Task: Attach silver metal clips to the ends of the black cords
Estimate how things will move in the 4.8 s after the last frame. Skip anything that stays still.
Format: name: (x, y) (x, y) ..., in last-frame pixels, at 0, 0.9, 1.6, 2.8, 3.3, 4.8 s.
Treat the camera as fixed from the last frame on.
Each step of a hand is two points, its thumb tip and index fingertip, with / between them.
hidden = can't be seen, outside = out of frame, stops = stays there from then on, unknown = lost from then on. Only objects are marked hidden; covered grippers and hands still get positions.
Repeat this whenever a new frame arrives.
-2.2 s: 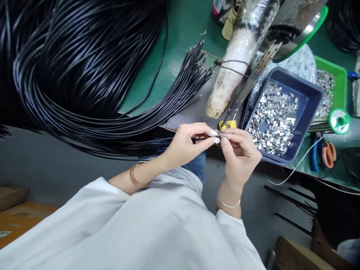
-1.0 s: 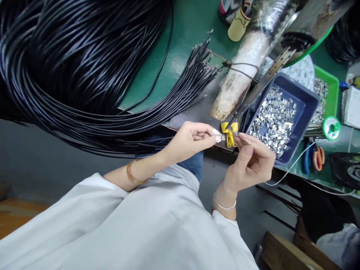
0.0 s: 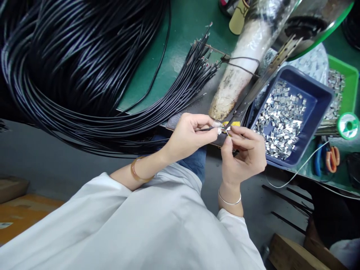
black cord: (205, 130) (204, 131) (205, 132) (208, 143) (200, 135) hidden
silver metal clip: (224, 130) (222, 131) (223, 131) (223, 141) (226, 139) hidden
thin silver solder wire: (296, 174) (298, 172) (298, 172) (297, 174) (310, 156) hidden
left hand: (224, 133)/(222, 135) (220, 136)/(220, 137) (220, 137)/(219, 139) (217, 145)/(218, 148) (220, 140)/(219, 142) (208, 142)/(212, 137)
right hand: (226, 140)/(229, 139) (224, 141)/(228, 142) (224, 142)/(229, 142) (221, 144)/(222, 142) (253, 153)/(270, 146) unknown

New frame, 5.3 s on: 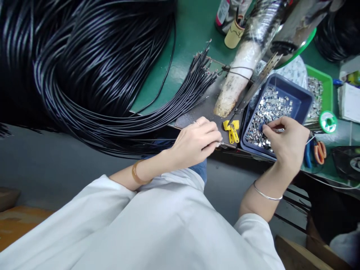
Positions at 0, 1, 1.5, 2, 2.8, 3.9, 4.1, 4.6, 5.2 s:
black cord: (217, 143) (210, 137) (212, 137) (211, 139) (208, 134) (209, 129) stops
thin silver solder wire: (309, 140) (293, 161) (293, 160) (291, 160) (289, 157) stops
left hand: (216, 143)/(216, 146) (227, 138)/(223, 138) (231, 144)/(224, 144) (231, 144)/(224, 142) (228, 141)/(224, 140) (225, 132)/(221, 136) (225, 131)/(223, 134) (225, 127)/(227, 130) (224, 128)/(226, 132)
right hand: (261, 125)/(267, 129) (230, 136)/(232, 134) (228, 139)/(231, 135) (229, 139)/(231, 136) (242, 139)/(241, 139) (227, 137)/(231, 139) (228, 137)/(232, 136) (228, 133)/(230, 132) (228, 134)/(231, 134)

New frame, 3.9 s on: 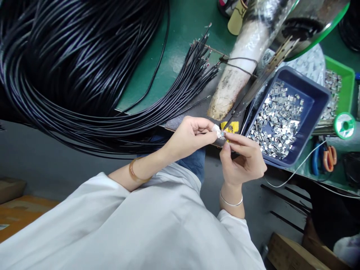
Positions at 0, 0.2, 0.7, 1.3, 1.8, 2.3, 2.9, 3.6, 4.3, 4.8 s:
left hand: (220, 137)/(215, 142) (220, 136)/(218, 139) (220, 131)/(222, 135) (220, 132)/(221, 137) (220, 139)/(216, 139) (221, 136)/(218, 141) (219, 141)/(214, 143) (220, 137)/(218, 140) (222, 135)/(225, 134) (221, 134)/(226, 134)
right hand: (223, 143)/(226, 145) (224, 142)/(228, 143) (224, 138)/(226, 138) (224, 139)/(227, 139) (221, 139)/(225, 140) (220, 138)/(221, 141) (227, 140)/(229, 138) (222, 138)/(224, 138) (220, 137)/(223, 138) (223, 138)/(227, 140)

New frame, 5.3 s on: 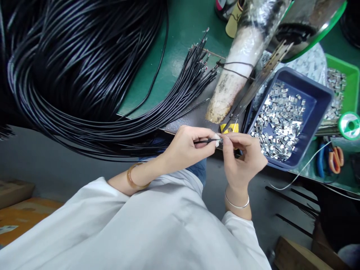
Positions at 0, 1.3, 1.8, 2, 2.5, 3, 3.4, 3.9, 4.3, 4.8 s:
black cord: (202, 141) (201, 136) (201, 140) (204, 148) (199, 139) (202, 136) (200, 136) (192, 139) hidden hidden
silver metal clip: (222, 140) (221, 133) (223, 138) (222, 143) (221, 137) (223, 133) (223, 136) (210, 140) hidden hidden
thin silver solder wire: (299, 175) (295, 172) (296, 173) (296, 176) (296, 180) (301, 179) (303, 178) (274, 131) (279, 142) (287, 161)
left hand: (217, 144)/(218, 145) (218, 136)/(223, 138) (219, 142)/(219, 147) (215, 149)/(225, 148) (219, 141)/(216, 142) (225, 136)/(220, 138) (222, 139)/(218, 140) (205, 143)/(205, 139) (183, 116)/(188, 113) (206, 153)/(205, 147)
right hand: (225, 141)/(228, 140) (220, 139)/(224, 140) (221, 146)/(223, 144) (221, 145)/(221, 148) (226, 145)/(229, 145) (224, 141)/(226, 141) (223, 144)/(227, 146) (292, 150)/(299, 146) (275, 134)/(276, 136) (276, 138)/(284, 143)

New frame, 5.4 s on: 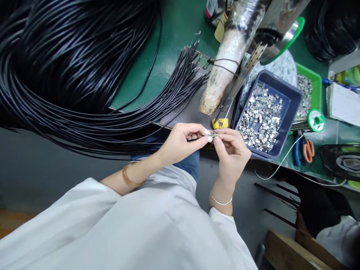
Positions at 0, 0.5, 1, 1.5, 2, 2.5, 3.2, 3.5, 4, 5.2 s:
black cord: (195, 139) (195, 133) (194, 130) (195, 125) (195, 125) (196, 126) (196, 126) (196, 126) (194, 135) (195, 128)
silver metal clip: (213, 134) (214, 136) (214, 131) (213, 125) (212, 125) (213, 126) (213, 124) (213, 124) (214, 130) (214, 125)
thin silver solder wire: (278, 168) (279, 163) (277, 161) (276, 158) (274, 157) (275, 157) (275, 154) stops
left hand: (213, 141)/(210, 142) (215, 137)/(208, 143) (211, 133)/(208, 137) (211, 128)/(212, 130) (209, 128)/(210, 130) (211, 130)/(209, 131) (211, 129)/(211, 130) (212, 128)/(211, 131) (210, 133)/(209, 136) (211, 127)/(212, 130)
right hand: (215, 138)/(214, 137) (223, 142)/(223, 137) (219, 139)/(220, 139) (215, 135)/(216, 134) (213, 135)/(216, 136) (212, 135)/(215, 133) (213, 134)/(216, 135) (214, 133)/(217, 133) (218, 133)/(219, 132) (213, 131)/(215, 129)

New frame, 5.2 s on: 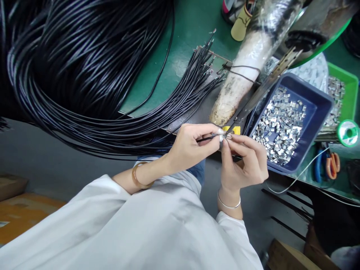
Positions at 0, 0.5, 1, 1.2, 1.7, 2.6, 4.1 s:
black cord: (205, 139) (206, 139) (201, 157) (189, 137) hidden hidden hidden
silver metal clip: (227, 137) (229, 138) (217, 160) (205, 136) hidden hidden hidden
silver metal clip: hidden hidden hidden hidden hidden (282, 139) (225, 145)
thin silver solder wire: (298, 179) (298, 179) (314, 163) (281, 127) (315, 162) (288, 105) (296, 187)
left hand: (223, 140)/(224, 142) (224, 139)/(224, 143) (210, 160)/(212, 164) (201, 141)/(202, 136) (180, 122)/(187, 112) (223, 153)/(227, 149) (223, 150)/(218, 151)
right hand: (224, 142)/(227, 142) (224, 143)/(227, 144) (264, 159)/(283, 149) (286, 150)/(292, 149) (274, 137)/(274, 137) (293, 138)/(294, 142) (233, 149)/(231, 147)

